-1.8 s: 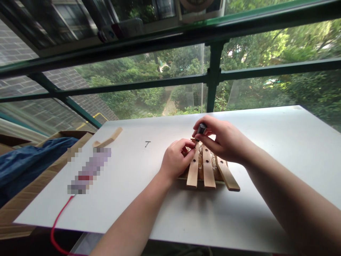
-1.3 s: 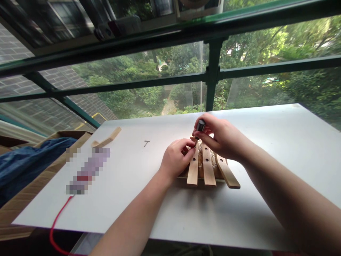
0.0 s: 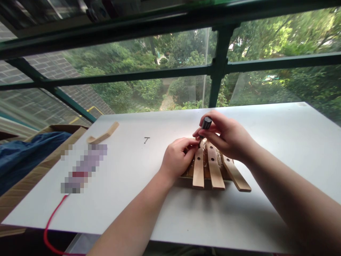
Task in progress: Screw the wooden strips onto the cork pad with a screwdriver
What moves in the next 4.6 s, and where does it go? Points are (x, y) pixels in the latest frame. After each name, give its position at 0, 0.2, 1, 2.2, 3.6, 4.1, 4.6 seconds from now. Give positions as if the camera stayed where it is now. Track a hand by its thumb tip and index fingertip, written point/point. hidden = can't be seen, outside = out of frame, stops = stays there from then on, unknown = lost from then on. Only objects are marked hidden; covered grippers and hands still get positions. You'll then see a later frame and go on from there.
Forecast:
right hand: (201, 135)/(203, 128) (200, 134)/(203, 128) (200, 132)/(202, 127) (209, 133)/(196, 114) (207, 133)/(201, 126) (205, 133)/(203, 125) (209, 131)/(204, 126)

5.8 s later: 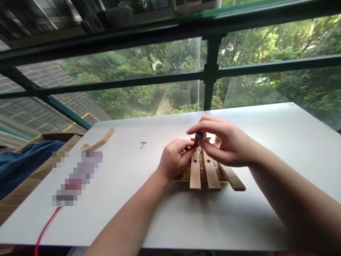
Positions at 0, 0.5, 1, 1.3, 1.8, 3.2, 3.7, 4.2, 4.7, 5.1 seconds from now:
small black-handled screwdriver: (198, 138) (196, 136) (196, 139) (199, 134) (200, 133) (201, 137) (200, 139) (200, 135) (203, 132) (201, 135)
right hand: (204, 143)/(190, 136) (196, 142)/(201, 138) (204, 141)/(188, 135) (201, 139)/(196, 131) (198, 140)/(205, 134) (197, 145)/(201, 140) (206, 144)/(193, 139) (198, 143)/(198, 137) (196, 138)/(211, 133) (195, 144)/(202, 134)

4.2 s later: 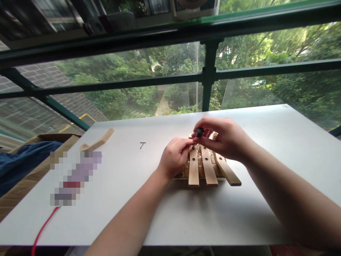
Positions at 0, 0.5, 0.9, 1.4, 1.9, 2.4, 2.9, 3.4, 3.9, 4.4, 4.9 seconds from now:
right hand: (197, 141)/(197, 136) (195, 137)/(209, 132) (194, 142)/(200, 133) (201, 140)/(195, 134) (197, 137)/(210, 132) (201, 145)/(189, 132) (198, 142)/(198, 137) (195, 143)/(199, 137) (202, 139)/(195, 134) (198, 137)/(209, 133) (196, 138)/(200, 134)

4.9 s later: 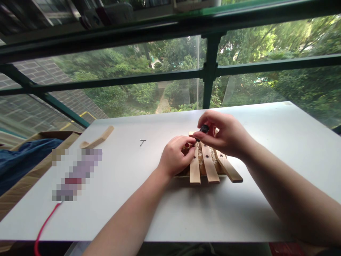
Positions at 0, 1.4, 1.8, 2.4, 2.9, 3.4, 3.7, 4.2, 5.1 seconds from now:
small black-handled screwdriver: (203, 131) (205, 133) (204, 132) (204, 131) (201, 133) (199, 135) (196, 134) (194, 129) (194, 127)
left hand: (194, 148)/(195, 145) (188, 146)/(193, 144) (190, 147)/(195, 144) (189, 147)/(195, 144) (190, 148)/(195, 145) (195, 145)/(195, 146) (184, 130)/(185, 131) (191, 133)/(192, 130) (192, 128)/(197, 124)
right hand: (197, 136)/(202, 131) (205, 140)/(197, 136) (207, 141)/(197, 137) (209, 139)/(198, 134) (198, 141)/(201, 136) (201, 143)/(188, 133) (197, 139)/(190, 137) (186, 139)/(196, 135) (193, 137)/(195, 132)

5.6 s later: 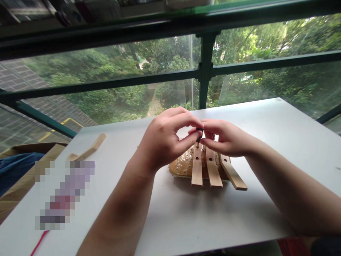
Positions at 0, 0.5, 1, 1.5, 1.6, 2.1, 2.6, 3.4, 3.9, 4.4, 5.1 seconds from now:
left hand: (197, 132)/(203, 129) (202, 133)/(203, 130) (199, 131)/(202, 131) (201, 135)/(206, 134) (203, 134)/(205, 134) (204, 135)/(203, 135) (202, 135)/(201, 134) (199, 138)/(206, 131) (202, 137)/(206, 126) (198, 134)/(208, 128) (202, 136)/(210, 127)
right hand: (202, 142)/(199, 141) (199, 141)/(206, 140) (202, 140)/(202, 142) (203, 144)/(204, 143) (205, 144)/(208, 146) (201, 143)/(206, 145) (201, 144)/(206, 142) (204, 144)/(201, 143) (201, 145)/(204, 144) (205, 145)/(203, 146) (202, 146)/(210, 146)

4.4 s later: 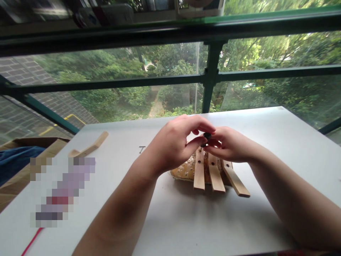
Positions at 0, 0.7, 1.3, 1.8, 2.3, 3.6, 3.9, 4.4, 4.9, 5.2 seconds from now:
left hand: (203, 138)/(214, 132) (208, 139)/(216, 131) (205, 138)/(217, 134) (207, 141)/(214, 133) (206, 139)/(212, 137) (188, 150)/(188, 150) (189, 151)/(188, 151) (190, 155)/(189, 149) (190, 153)/(190, 146) (191, 148)/(188, 145)
right hand: (208, 148)/(207, 149) (206, 150)/(214, 150) (207, 147)/(202, 146) (207, 151)/(206, 149) (209, 149)/(201, 137) (207, 148)/(202, 144) (204, 147)/(207, 144) (201, 147)/(212, 143) stops

